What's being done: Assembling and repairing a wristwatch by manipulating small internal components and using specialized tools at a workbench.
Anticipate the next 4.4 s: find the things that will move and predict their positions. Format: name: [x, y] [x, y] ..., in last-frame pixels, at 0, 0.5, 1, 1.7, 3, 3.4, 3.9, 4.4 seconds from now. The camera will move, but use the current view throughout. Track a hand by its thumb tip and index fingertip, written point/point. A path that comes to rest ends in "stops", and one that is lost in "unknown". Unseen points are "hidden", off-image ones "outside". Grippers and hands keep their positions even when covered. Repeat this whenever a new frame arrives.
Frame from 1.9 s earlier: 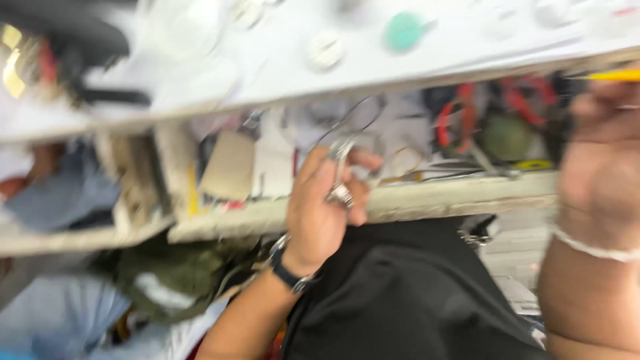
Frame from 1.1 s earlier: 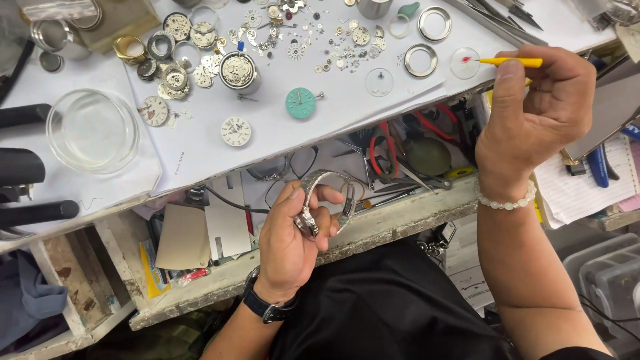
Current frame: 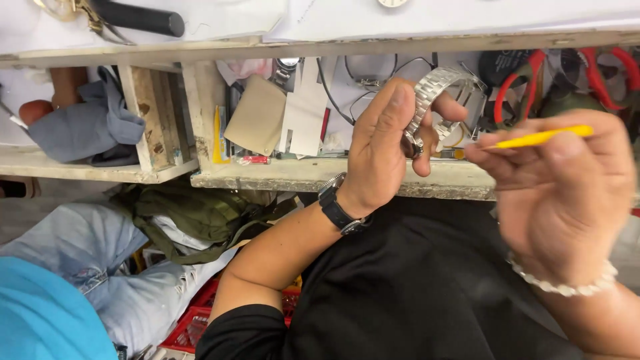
steel wristwatch with metal bracelet: [434, 110] [439, 114] [443, 116] [441, 118] [446, 118] [448, 118] [450, 117] [440, 117]
yellow-handled needle tool: [540, 137] [482, 136] [478, 139] [475, 140] [478, 140] [479, 139] [480, 139] outside
left hand: [402, 91]/[428, 120] [411, 91]/[427, 129] [416, 94]/[433, 129] [417, 95]/[433, 130] [421, 96]/[437, 128] [423, 97]/[438, 128] [425, 97]/[440, 129] [426, 107]/[441, 117]
right hand: [559, 142]/[555, 130] [494, 134]/[487, 131] [489, 139]/[482, 135] [484, 140]/[480, 136] [486, 138]/[486, 133] [485, 140]/[486, 133] [488, 139]/[488, 134] outside

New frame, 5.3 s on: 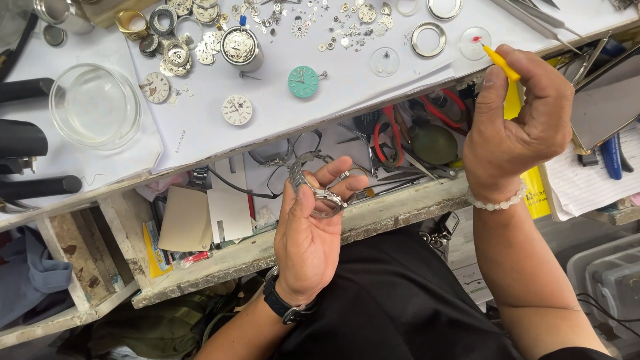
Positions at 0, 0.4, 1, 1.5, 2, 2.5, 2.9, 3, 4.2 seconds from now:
yellow-handled needle tool: [501, 62] [536, 67] [375, 225] [372, 221] [369, 220] stops
left hand: [301, 190]/[324, 207] [296, 189]/[321, 205] [298, 190]/[331, 194] [303, 191]/[329, 194] [302, 192]/[327, 185] [300, 190]/[322, 186] [300, 190]/[323, 190] stops
right hand: [502, 66]/[513, 57] [539, 76]/[549, 70] [385, 234]/[391, 231] [382, 231]/[387, 227] [375, 229]/[382, 224] [370, 231]/[377, 223] [370, 231]/[376, 227] stops

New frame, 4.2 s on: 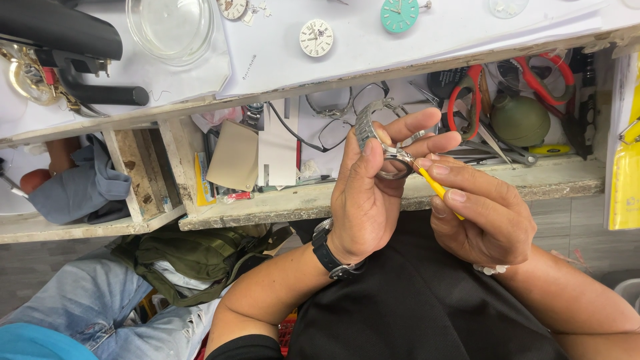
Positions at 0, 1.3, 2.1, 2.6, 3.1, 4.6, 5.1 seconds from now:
steel wristwatch with metal bracelet: [383, 140] [326, 164] [302, 182] [323, 178] [336, 170] [378, 166] [364, 156]
yellow-handled needle tool: [438, 189] outside hidden hidden hidden hidden hidden
small white tissue wad: hidden hidden [400, 153] [414, 171] [414, 179] [429, 180] [425, 174]
left hand: [373, 141]/[395, 149] [287, 150]/[312, 171] [265, 165]/[302, 182] [288, 162]/[321, 179] [307, 154]/[337, 171] [418, 180]/[384, 168] [404, 168]/[375, 162]
right hand: [443, 203]/[454, 199] [551, 78]/[548, 78] [401, 156]/[399, 151] [411, 176]/[409, 161] [412, 183]/[401, 170] [427, 189]/[444, 148] [442, 162]/[450, 140]

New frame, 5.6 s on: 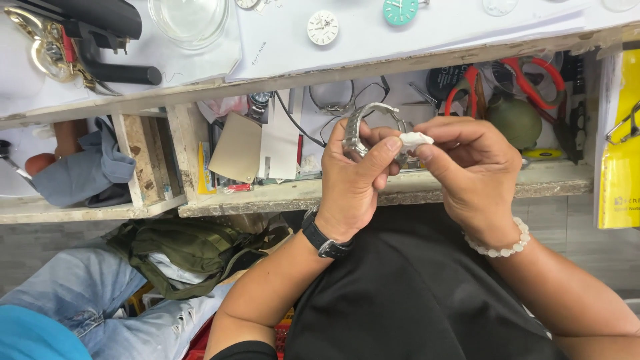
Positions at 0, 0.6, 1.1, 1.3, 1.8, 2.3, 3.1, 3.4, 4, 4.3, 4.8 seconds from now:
steel wristwatch with metal bracelet: [368, 132] [364, 136] [366, 140] [373, 142] [372, 135] [383, 148] [375, 141] [375, 143] [383, 144] stops
small white tissue wad: [415, 140] [415, 142] [417, 151] [420, 154] [430, 155] [413, 164] [392, 180] [391, 180] [414, 171] [415, 169] [389, 174]
left hand: [395, 143]/[368, 142] [409, 144]/[377, 142] [411, 152]/[377, 146] [413, 157]/[381, 150] [392, 141]/[386, 139] [360, 130]/[363, 157] [362, 144]/[387, 140] [362, 145]/[387, 142] [355, 128]/[365, 155] [354, 125]/[376, 153] [361, 131]/[379, 156]
right hand: [419, 148]/[433, 138] [420, 150]/[433, 141] [423, 155]/[430, 158] [426, 150]/[434, 152] [432, 146]/[430, 146] [419, 154]/[418, 157] [401, 185]/[402, 186] [399, 186]/[399, 184] [423, 162]/[425, 169] [420, 169]/[426, 165] [395, 167]/[397, 167]

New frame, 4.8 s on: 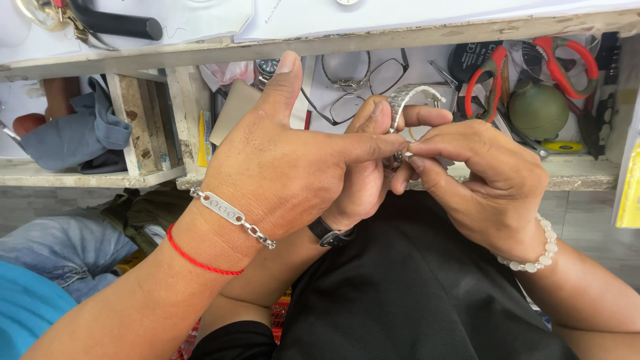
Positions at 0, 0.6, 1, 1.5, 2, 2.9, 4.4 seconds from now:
steel wristwatch with metal bracelet: [410, 122] [404, 120] [401, 117] [397, 117] [403, 114] [413, 120] [319, 149]
small white tissue wad: [409, 154] [461, 142] [448, 156] [422, 153] [410, 151] [414, 154] hidden
left hand: [383, 104]/[399, 135] [369, 93]/[398, 136] [364, 95]/[389, 130] [362, 97]/[383, 125] [370, 101]/[387, 131] [389, 106]/[405, 132] [316, 138]/[326, 152]
right hand: [416, 148]/[419, 148] [463, 133]/[478, 122] [450, 160]/[462, 136] [424, 162]/[429, 165] [417, 168]/[415, 163] [420, 142]/[426, 146] [468, 145]/[465, 136]

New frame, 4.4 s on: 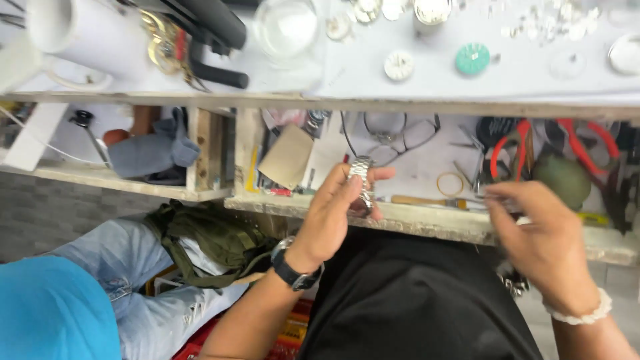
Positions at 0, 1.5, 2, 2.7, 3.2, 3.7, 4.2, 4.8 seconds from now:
steel wristwatch with metal bracelet: [361, 186] outside outside outside stops
left hand: [360, 176]/[365, 189] [271, 161]/[290, 152] [306, 160]/[320, 150] [333, 158]/[341, 160] [442, 204]/[436, 192] [443, 198]/[435, 189] [438, 198]/[433, 189] [446, 199]/[434, 189]
right hand: [492, 201]/[490, 193] [291, 16]/[295, 6] [299, 14]/[301, 2] [461, 166]/[468, 164] [483, 197]/[487, 191] [562, 142]/outside [445, 189]/[488, 113] [464, 164]/[511, 86]

